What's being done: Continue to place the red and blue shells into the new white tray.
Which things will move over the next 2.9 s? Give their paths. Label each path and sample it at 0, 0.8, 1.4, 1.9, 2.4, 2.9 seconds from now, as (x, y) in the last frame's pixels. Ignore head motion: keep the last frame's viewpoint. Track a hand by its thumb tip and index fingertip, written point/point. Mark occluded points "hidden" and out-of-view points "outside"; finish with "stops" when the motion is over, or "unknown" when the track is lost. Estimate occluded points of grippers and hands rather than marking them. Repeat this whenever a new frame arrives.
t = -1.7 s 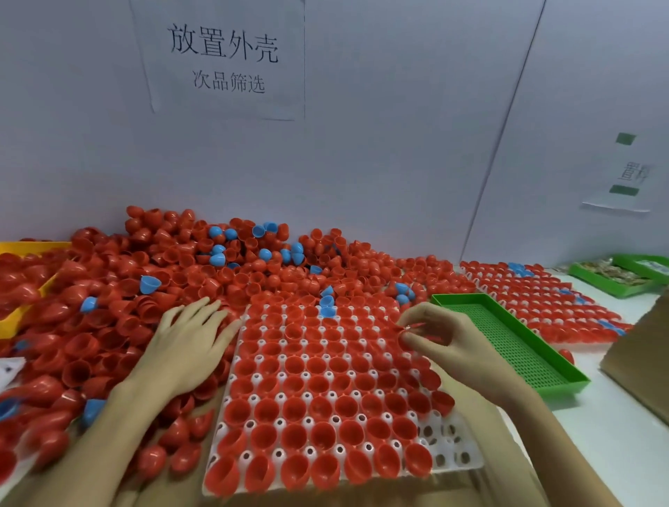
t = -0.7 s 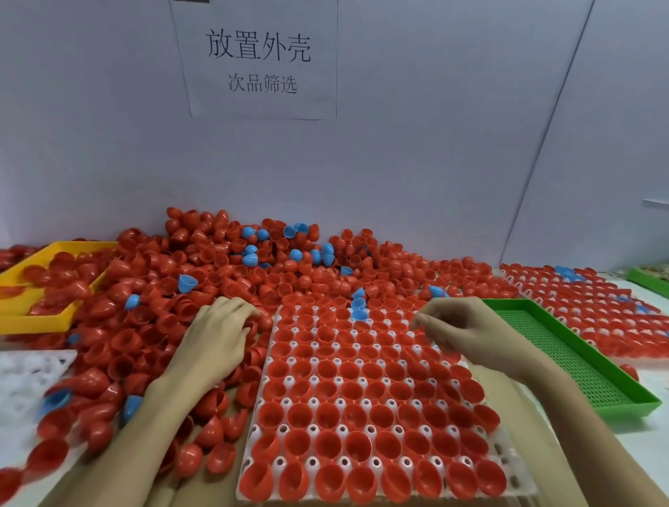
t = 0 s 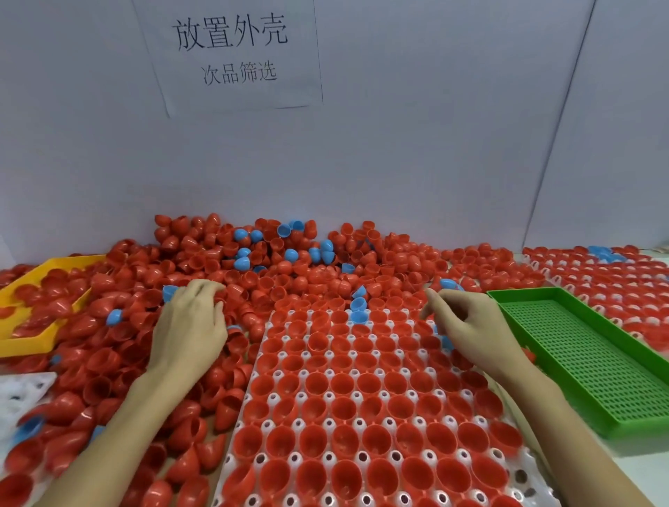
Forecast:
red plastic shell: hidden (285, 283) (347, 312) (359, 341) (356, 354) (480, 389)
red plastic shell: hidden hidden hidden (327, 335) (324, 352) hidden
left hand: (214, 305)/(219, 289) (301, 298)/(289, 264) (370, 359)/(348, 305) (333, 330)/(313, 365) (335, 324)/(339, 345) (331, 322)/(347, 355)
right hand: (427, 290)/(424, 320) (422, 286)/(408, 302) (371, 316)/(373, 328) (355, 346)/(340, 307) (362, 348)/(343, 335) (473, 381)/(466, 372)

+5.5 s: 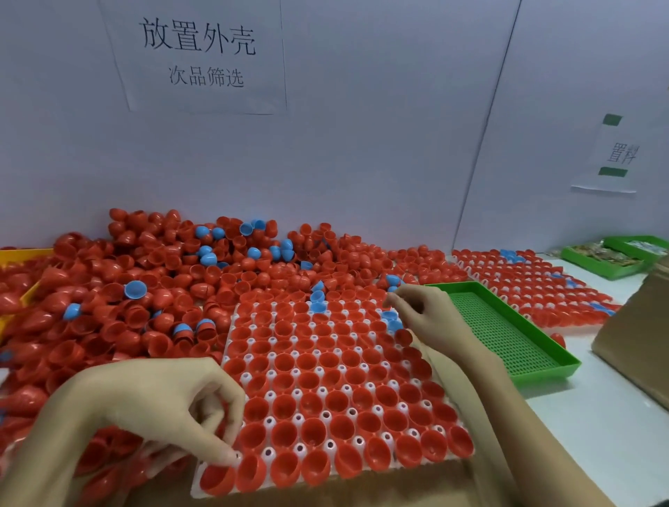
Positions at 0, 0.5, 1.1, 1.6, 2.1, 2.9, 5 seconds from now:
white tray filled with shells: (324, 376) (324, 376) (324, 376) (324, 376) (324, 376) (324, 376) (339, 362)
right hand: (389, 296)/(387, 312) (393, 314)/(391, 314) (399, 301)/(391, 309) (401, 298)/(388, 309) (394, 300)/(374, 311) (317, 294)/(316, 285) (367, 335)/(345, 363)

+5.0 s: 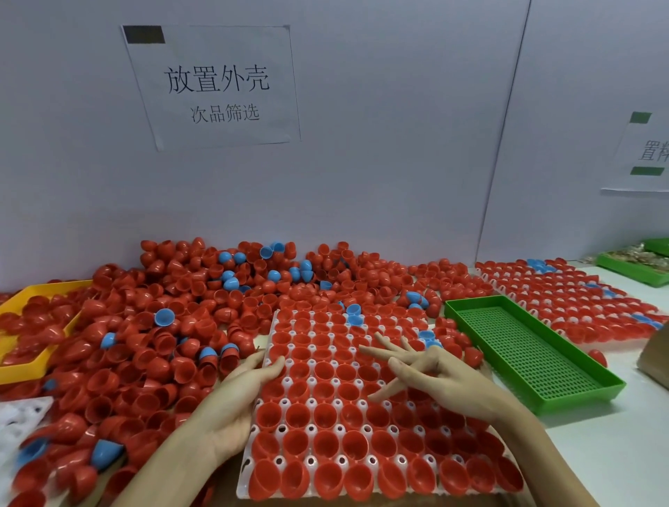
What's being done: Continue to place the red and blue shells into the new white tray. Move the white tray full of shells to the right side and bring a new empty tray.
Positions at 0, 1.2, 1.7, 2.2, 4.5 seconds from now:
white tray filled with shells: (361, 387) hidden hidden (334, 381) (550, 280)
red plastic shell: hidden (439, 344) (448, 410) (448, 414) hidden
right hand: (387, 361)/(367, 389) (435, 366)/(441, 336) (436, 415)/(435, 398) (434, 329)/(427, 336) (403, 314)/(392, 313)

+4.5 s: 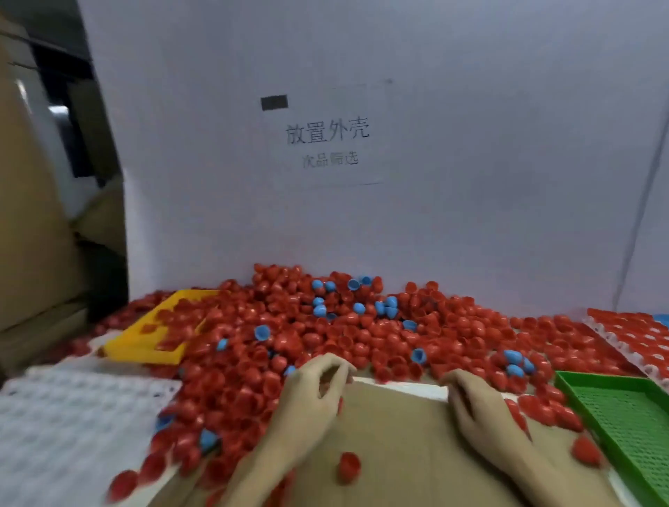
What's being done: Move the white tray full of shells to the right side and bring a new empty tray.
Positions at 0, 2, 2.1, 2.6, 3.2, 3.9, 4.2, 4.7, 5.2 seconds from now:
empty white perforated tray: (73, 434) (434, 484) (432, 474) (412, 461) (453, 463) (405, 482) (407, 470) (407, 472) (409, 478)
left hand: (346, 368)/(357, 376) outside outside outside (450, 471)/(443, 468) (360, 424)/(387, 416) (346, 356)/(362, 347) (313, 349)/(311, 330) (311, 365)/(320, 359)
right hand: (484, 376)/(470, 372) (548, 360)/(502, 357) (524, 363)/(491, 359) (522, 365)/(495, 352) (546, 370)/(524, 345) (483, 372)/(476, 371) (459, 399)/(452, 397) stops

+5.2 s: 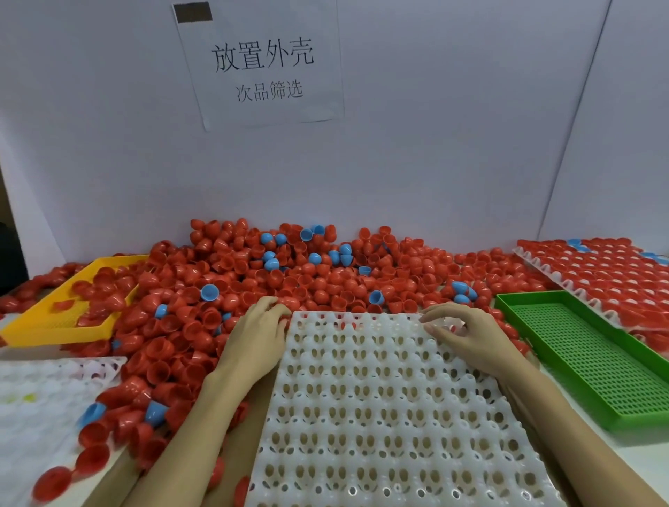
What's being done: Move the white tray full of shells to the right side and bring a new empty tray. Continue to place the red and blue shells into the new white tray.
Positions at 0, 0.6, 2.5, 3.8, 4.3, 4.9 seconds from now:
empty white perforated tray: (387, 402) (374, 396) stops
red plastic shell: hidden hidden hidden (316, 306) (298, 304) (351, 325)
left hand: (280, 315)/(288, 308) (285, 324)/(279, 303) (226, 280)/(220, 271) (313, 309)/(319, 292) (298, 300)/(296, 296) (355, 338)/(354, 332)
right hand: (427, 327)/(421, 322) (409, 293)/(394, 294) (394, 313)/(377, 316) (397, 320)/(380, 312) (404, 313)/(387, 309) (383, 337)/(369, 320)

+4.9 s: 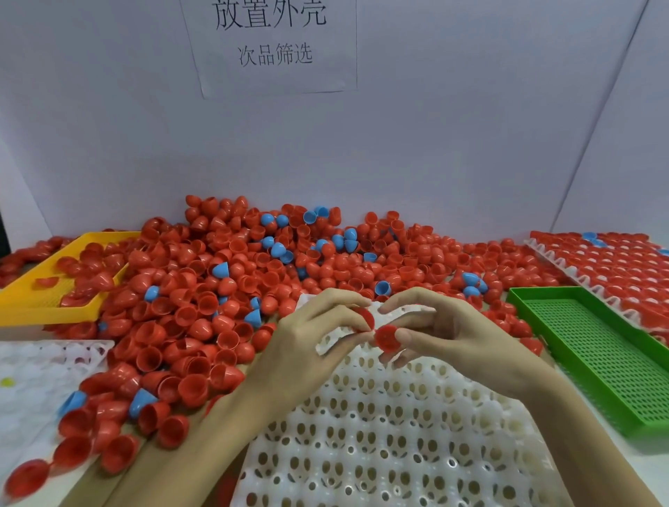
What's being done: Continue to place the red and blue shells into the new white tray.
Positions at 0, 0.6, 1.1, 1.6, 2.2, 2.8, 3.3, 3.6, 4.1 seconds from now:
left hand: (366, 332)/(365, 326) (237, 308)/(224, 259) (272, 266)/(279, 263) (351, 314)/(354, 314) (311, 303)/(310, 300) (292, 293)/(303, 287) (338, 266)/(348, 256) (336, 278)/(344, 264) (369, 303)/(375, 291)
right hand: (397, 333)/(382, 313) (413, 304)/(392, 310) (411, 309)/(392, 317) (392, 346)/(371, 310) (405, 310)/(382, 305) (416, 300)/(391, 306) (415, 300)/(394, 307) (411, 308)/(392, 314) (414, 313)/(396, 304)

